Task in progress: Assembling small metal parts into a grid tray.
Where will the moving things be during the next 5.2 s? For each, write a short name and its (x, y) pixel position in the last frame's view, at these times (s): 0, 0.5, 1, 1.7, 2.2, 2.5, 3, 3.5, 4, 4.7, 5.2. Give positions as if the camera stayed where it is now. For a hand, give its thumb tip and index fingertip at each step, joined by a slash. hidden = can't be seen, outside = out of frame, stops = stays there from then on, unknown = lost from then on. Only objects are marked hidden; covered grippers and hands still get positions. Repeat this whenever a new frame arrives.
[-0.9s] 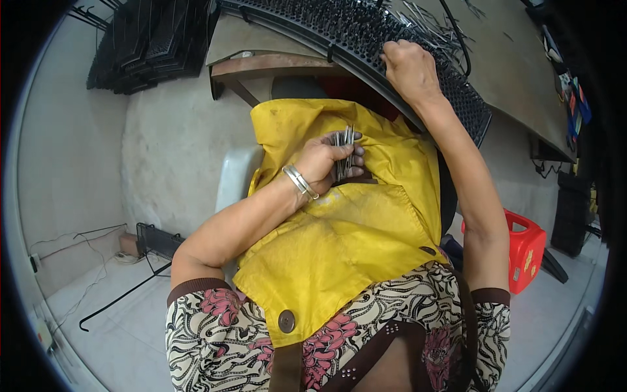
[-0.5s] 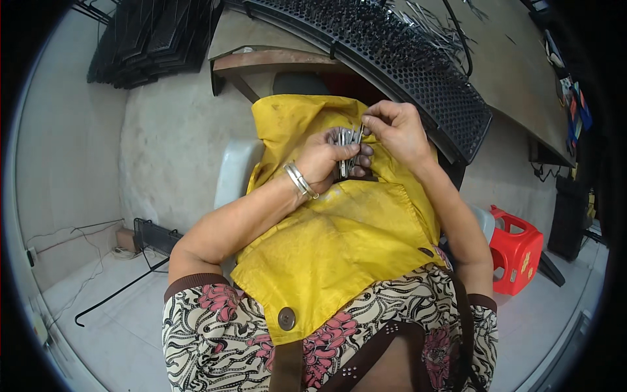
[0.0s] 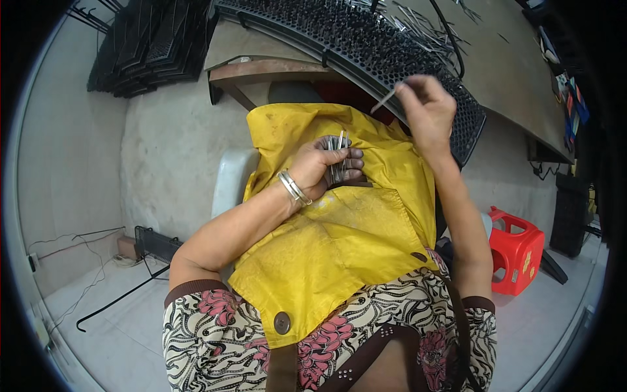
thin silver metal part: (384, 100) (393, 56) hidden hidden hidden hidden hidden hidden hidden hidden hidden
thin silver metal part: hidden hidden hidden (421, 84) (420, 68) hidden hidden hidden hidden hidden hidden
thin silver metal part: hidden hidden hidden (347, 151) (347, 153) (350, 150) (360, 142) (422, 67) hidden hidden hidden
thin silver metal part: hidden hidden hidden hidden hidden hidden hidden hidden hidden (350, 143) (382, 123)
right hand: (395, 86)/(399, 84) (395, 56)/(397, 53) (385, 77)/(386, 73) (433, 75)/(436, 73) (430, 63)/(432, 60) (417, 71)/(416, 65) (376, 125)/(377, 120) (435, 59)/(440, 59) (420, 64)/(421, 62) (358, 127)/(361, 119) (399, 107)/(398, 105)

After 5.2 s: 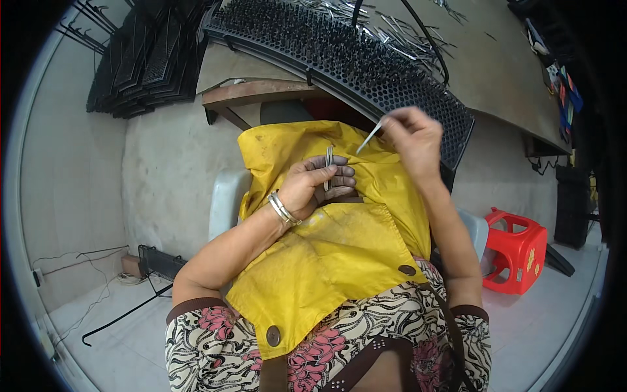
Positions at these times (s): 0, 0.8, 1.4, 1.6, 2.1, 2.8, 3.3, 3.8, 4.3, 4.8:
bunch of thin silver metal parts: (328, 169) (332, 167) (341, 180) (341, 174) (329, 158) (341, 165) (338, 163) (341, 162) hidden hidden
thin silver metal part: hidden hidden hidden hidden hidden (354, 168) (392, 83) hidden hidden hidden
thin silver metal part: hidden hidden hidden hidden hidden (341, 162) (338, 160) (341, 159) (390, 97) hidden
left hand: (335, 167)/(345, 162) (334, 166)/(344, 156) (341, 176)/(351, 175) (343, 176)/(352, 173) (324, 158)/(338, 164) (342, 174)/(348, 177) (339, 171)/(345, 174) (341, 170)/(349, 171) (344, 170)/(348, 161) (339, 167)/(343, 159)
right hand: (386, 119)/(386, 117) (386, 95)/(388, 89) (343, 159)/(343, 158) (344, 163)/(344, 162) (334, 185)/(335, 172) (365, 148)/(367, 142) (402, 75)/(407, 70) (372, 115)/(373, 107) (401, 90)/(402, 86) (384, 87)/(383, 80)

